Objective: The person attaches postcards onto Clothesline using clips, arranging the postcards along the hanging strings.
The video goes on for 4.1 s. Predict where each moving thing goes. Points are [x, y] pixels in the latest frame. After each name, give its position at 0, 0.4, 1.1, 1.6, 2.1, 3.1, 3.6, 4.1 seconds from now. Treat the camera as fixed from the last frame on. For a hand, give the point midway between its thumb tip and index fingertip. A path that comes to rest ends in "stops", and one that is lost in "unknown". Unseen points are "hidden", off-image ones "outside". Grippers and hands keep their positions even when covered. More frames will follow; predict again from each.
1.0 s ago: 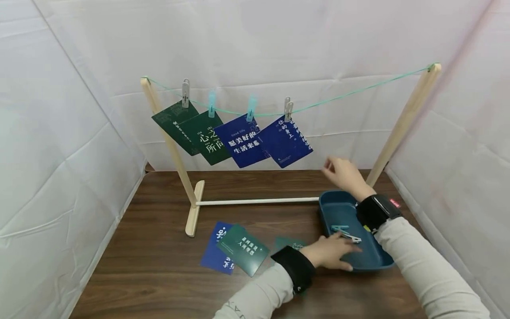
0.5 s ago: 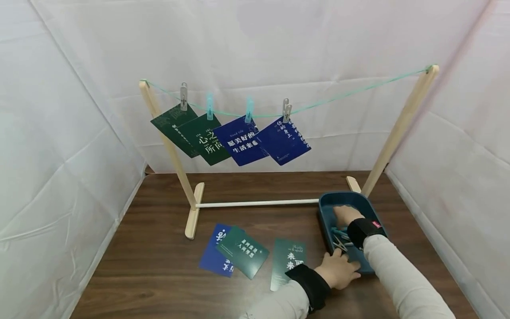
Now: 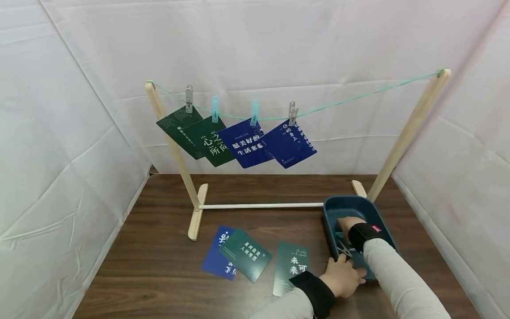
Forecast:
blue postcard with large white characters: [221, 253] [221, 253] [221, 253] [221, 253] [221, 253] [224, 252] [220, 245] [204, 222]
light blue clip: [339, 237] [339, 237] [339, 235] [338, 234] [326, 227] [285, 202] [272, 216] [272, 223]
left hand: [363, 277] [366, 275] [360, 269] [311, 257] [287, 251] [223, 244] [215, 247] [202, 227]

